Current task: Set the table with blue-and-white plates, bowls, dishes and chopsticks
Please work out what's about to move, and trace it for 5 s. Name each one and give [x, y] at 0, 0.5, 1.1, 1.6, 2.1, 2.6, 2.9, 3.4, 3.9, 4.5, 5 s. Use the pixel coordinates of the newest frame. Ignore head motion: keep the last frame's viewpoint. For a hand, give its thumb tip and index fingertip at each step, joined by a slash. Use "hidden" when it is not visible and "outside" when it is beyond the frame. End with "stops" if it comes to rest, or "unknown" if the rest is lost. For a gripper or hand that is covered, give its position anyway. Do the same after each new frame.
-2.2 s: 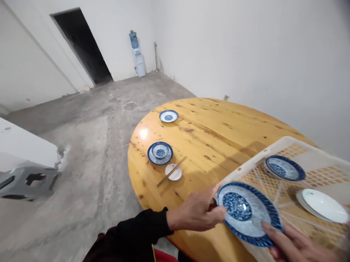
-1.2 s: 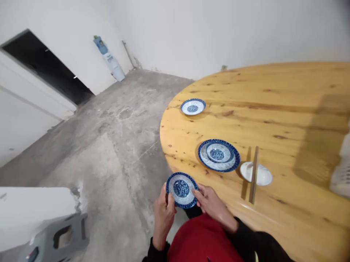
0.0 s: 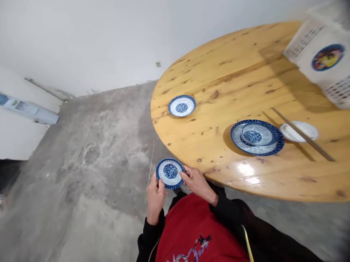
blue-and-white bowl: [171, 173] [171, 142] [179, 105] [182, 103] [182, 104] [182, 103] [182, 103] [180, 100] stops
left hand: [162, 177]/[163, 174] [162, 145]/[166, 144] [171, 105]/[170, 109] [175, 101]/[177, 105] [176, 100]/[179, 102] [176, 100]/[178, 103] [177, 100]/[179, 102] [163, 94]/[166, 95] [180, 126]/[187, 128] [273, 237]/[285, 247] outside
right hand: [179, 171]/[182, 176] [179, 142]/[182, 148] [185, 110]/[186, 113] [189, 108]/[188, 109] [187, 109]/[187, 110] [187, 109]/[187, 109] [187, 109]/[186, 110] [184, 118]/[185, 123] [183, 138]/[182, 140] [270, 245]/[255, 229] outside

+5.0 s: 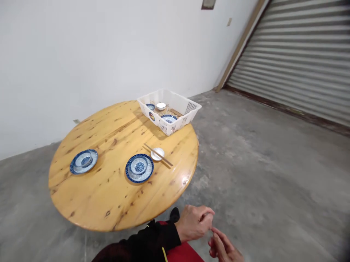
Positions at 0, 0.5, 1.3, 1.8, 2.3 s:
left hand: [209, 216]/[216, 216] [213, 168]/[217, 168] [191, 122]/[189, 123] [164, 97]/[164, 101] [165, 110]/[164, 113]
right hand: [212, 232]/[208, 230] [219, 176]/[214, 181] [217, 119]/[213, 125] [193, 90]/[194, 94] unknown

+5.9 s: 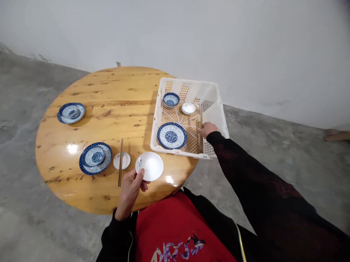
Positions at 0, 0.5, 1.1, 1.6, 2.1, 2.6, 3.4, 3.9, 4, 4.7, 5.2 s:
small white dish: [149, 167] [133, 190] [122, 255] outside [25, 237] [34, 183] [82, 136] [88, 134] [88, 134] [90, 134] [91, 135]
pair of wooden chopsticks: [201, 127] [215, 169] [175, 183] outside [46, 241] [52, 187] [53, 174] [46, 168] [47, 167] [53, 159] [51, 148]
left hand: [145, 169]/[145, 178] [127, 196]/[131, 206] outside outside [5, 253]/[18, 255] [19, 191]/[28, 193] [72, 135]/[71, 138] [77, 133]/[74, 136] [78, 132]/[75, 135] [78, 132]/[75, 135] [65, 137]/[60, 140]
right hand: [197, 130]/[200, 130] [183, 177]/[183, 176] [165, 195]/[165, 193] outside [24, 260]/[48, 249] [32, 195]/[48, 197] [41, 170]/[47, 175] [35, 162]/[44, 168] [35, 160]/[43, 168] [42, 155]/[49, 160] [44, 146]/[48, 151]

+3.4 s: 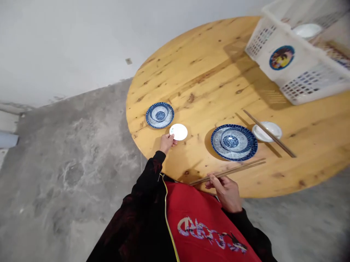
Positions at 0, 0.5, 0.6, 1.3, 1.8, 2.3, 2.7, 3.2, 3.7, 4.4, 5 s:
pair of wooden chopsticks: [228, 172] [219, 170] [217, 169] [207, 160] [188, 151] [178, 134] [177, 131] [177, 130] [178, 129] [178, 130] [180, 125]
left hand: [174, 134]/[177, 138] [174, 131]/[174, 135] [173, 130]/[174, 134] [173, 130]/[173, 134] [172, 138]/[170, 144] [171, 149]/[171, 154] [170, 146]/[169, 150] [171, 145]/[170, 149] [169, 144]/[170, 149] [168, 140]/[166, 137] [181, 127]/[178, 126]
right hand: [209, 173]/[208, 178] [200, 167]/[199, 173] [197, 166]/[197, 173] [190, 159]/[191, 164] [177, 152]/[180, 156] [170, 136]/[174, 139] [168, 139]/[171, 141] [170, 139]/[171, 142] [177, 138]/[174, 142] [182, 142]/[180, 145] [192, 150]/[192, 151]

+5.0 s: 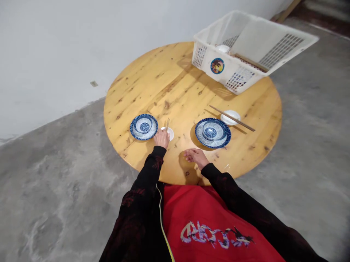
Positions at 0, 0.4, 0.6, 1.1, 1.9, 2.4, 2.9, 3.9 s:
pair of wooden chopsticks: [166, 132] [166, 131] [166, 131] [165, 131] [166, 141] stops
left hand: [168, 134]/[164, 133] [167, 133]/[164, 134] [167, 133]/[164, 134] [168, 128]/[164, 129] [293, 189]/[286, 183] [339, 177]/[321, 171] [337, 124]/[327, 123] [238, 67]/[232, 70]
right hand: [185, 151]/[186, 153] [186, 151]/[187, 153] [186, 151]/[187, 152] [193, 156]/[193, 159] [321, 189]/[297, 187] [347, 175]/[319, 175] outside/[328, 132] [257, 63]/[261, 65]

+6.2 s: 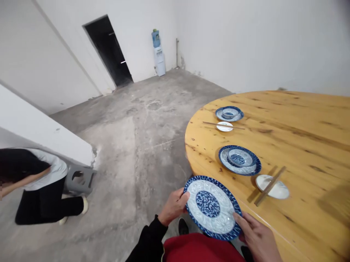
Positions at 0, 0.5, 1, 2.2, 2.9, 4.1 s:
blue-and-white plate: [211, 206] [183, 155] [177, 123] [222, 89] [260, 89] [292, 97]
left hand: [191, 192]/[190, 201] [171, 146]/[169, 152] [169, 114]/[167, 120] [222, 77]/[218, 81] [270, 77]/[266, 75] [313, 89]/[308, 93]
right hand: [232, 211]/[230, 215] [195, 153]/[194, 160] [186, 120]/[186, 126] [225, 89]/[220, 93] [252, 89]/[247, 91] unknown

